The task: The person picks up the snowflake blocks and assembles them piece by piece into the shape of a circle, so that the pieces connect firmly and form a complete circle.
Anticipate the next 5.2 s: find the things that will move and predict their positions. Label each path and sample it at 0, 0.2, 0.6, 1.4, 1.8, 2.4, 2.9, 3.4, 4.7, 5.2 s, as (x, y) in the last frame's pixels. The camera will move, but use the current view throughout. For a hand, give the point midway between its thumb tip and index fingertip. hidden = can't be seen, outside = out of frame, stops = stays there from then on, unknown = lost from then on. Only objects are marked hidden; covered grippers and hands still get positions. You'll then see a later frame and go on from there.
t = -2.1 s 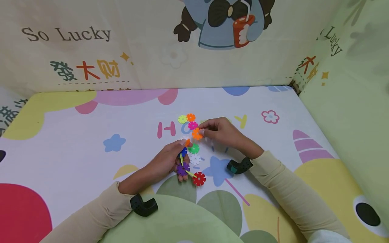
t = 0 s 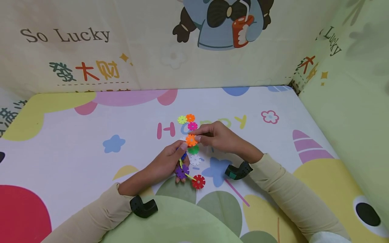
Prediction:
multicolored snowflake block chain: (182, 165) (182, 164) (176, 162) (168, 161) (169, 160) (172, 163) stops
orange snowflake block: (191, 140) (191, 139) (189, 138) (179, 139) (175, 136) (179, 141) (181, 142) stops
green snowflake block: (193, 149) (193, 149) (193, 149) (194, 148) (195, 148) (194, 147) (191, 141) (190, 139) (188, 141) (188, 143)
left hand: (189, 149) (188, 149) (184, 148) (174, 143) (172, 137) (175, 143) (178, 144) stops
right hand: (192, 138) (193, 136) (195, 136) (192, 149) (195, 148) (195, 147) (194, 141) (193, 140) (191, 145) (191, 146)

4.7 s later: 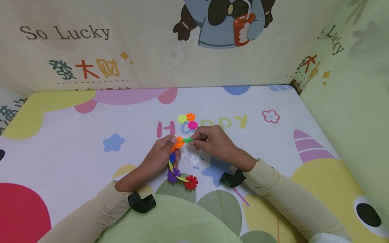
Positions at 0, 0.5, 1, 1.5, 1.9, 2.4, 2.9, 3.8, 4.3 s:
orange snowflake block: (179, 142) (180, 144) (179, 144) (172, 139) (178, 140) (171, 140) (169, 142) stops
green snowflake block: (188, 140) (188, 142) (187, 141) (179, 136) (186, 137) (179, 138) (181, 137) (183, 140) (184, 141)
white snowflake block: (194, 159) (194, 159) (194, 159) (194, 159) (195, 159) (195, 156) (194, 152) (189, 142) (191, 138)
left hand: (177, 144) (177, 146) (177, 143) (173, 136) (179, 140) (176, 139) (180, 138) (183, 141) (183, 142)
right hand: (191, 144) (191, 145) (189, 144) (192, 155) (193, 160) (194, 158) (192, 153) (192, 141) (193, 136)

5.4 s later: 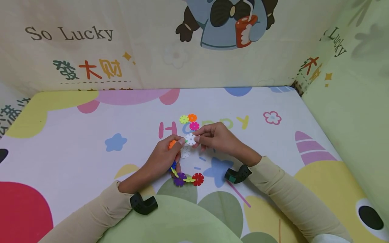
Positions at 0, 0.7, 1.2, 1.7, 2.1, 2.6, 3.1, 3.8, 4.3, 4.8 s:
multicolored snowflake block chain: (174, 165) (173, 166) (173, 167) (171, 163) (173, 163) (172, 165) (169, 165) (168, 165) (165, 166) (164, 166)
orange snowflake block: (172, 144) (172, 145) (172, 145) (167, 142) (174, 149) (166, 145) (165, 143) (161, 144) (161, 143) (167, 149)
green snowflake block: (185, 140) hidden hidden (178, 136) (181, 138) hidden hidden hidden hidden (168, 142)
white snowflake block: (190, 139) (189, 139) (188, 139) (184, 133) (186, 133) (183, 137) (180, 136) (174, 134) (176, 136) (173, 135)
left hand: (186, 143) (184, 144) (186, 143) (180, 137) (179, 137) (180, 138) (177, 137) (175, 139) (174, 137) (170, 135)
right hand: (193, 139) (190, 139) (189, 138) (192, 135) (189, 138) (185, 142) (185, 142) (186, 140) (190, 139) (190, 136)

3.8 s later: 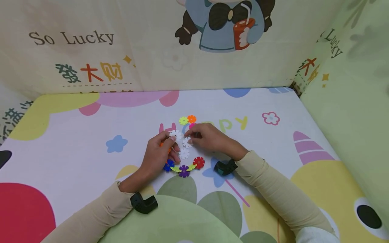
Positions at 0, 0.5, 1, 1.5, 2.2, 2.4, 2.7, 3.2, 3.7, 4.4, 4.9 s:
multicolored snowflake block chain: (168, 165) (165, 167) (164, 167) (164, 168) stops
orange snowflake block: (162, 144) (161, 144) (167, 150) (168, 152) hidden hidden hidden hidden hidden hidden hidden

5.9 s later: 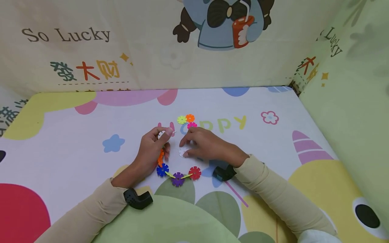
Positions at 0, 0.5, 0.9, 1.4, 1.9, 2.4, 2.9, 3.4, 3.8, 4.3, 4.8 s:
multicolored snowflake block chain: (162, 170) (163, 170) (164, 170) (163, 172) (164, 174) (164, 173) (164, 173) (163, 174) (163, 174) (164, 175) (168, 176)
white snowflake block: (162, 135) (163, 136) (162, 135) (164, 138) (165, 139) (165, 138) (163, 139) (163, 140) (164, 140) (165, 140) (164, 144)
white snowflake block: (170, 131) (172, 133) (171, 132) (173, 135) (174, 135) (173, 136) (173, 136) (173, 137) (173, 138) (174, 137) (169, 139)
white snowflake block: (183, 152) (187, 149) (188, 149) (186, 136) (185, 134) (183, 134) (182, 135) (182, 137) (181, 138) (182, 136) (175, 133)
left hand: (171, 131) (174, 133) (173, 133) (175, 136) (176, 137) (176, 138) (175, 136) (175, 137) (176, 138) (178, 138) (170, 133)
right hand: (182, 153) (184, 152) (187, 147) (188, 134) (187, 132) (184, 133) (184, 134) (183, 137) (183, 137) (184, 134) (194, 126)

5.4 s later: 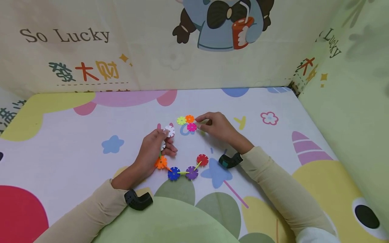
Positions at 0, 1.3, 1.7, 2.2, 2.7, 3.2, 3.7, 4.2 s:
multicolored snowflake block chain: (174, 174) (177, 181) stops
orange snowflake block: (161, 163) (163, 171) stops
white snowflake block: (162, 145) (165, 154) stops
white snowflake block: (170, 131) (174, 139) stops
pink snowflake block: (191, 127) (193, 129) (193, 129) (195, 130) (188, 135) (185, 138) (184, 140) (183, 141)
left hand: (167, 134) (173, 139) stops
right hand: (196, 124) (194, 128) (196, 128) (195, 130) (192, 134) (189, 138) (188, 141) (186, 144)

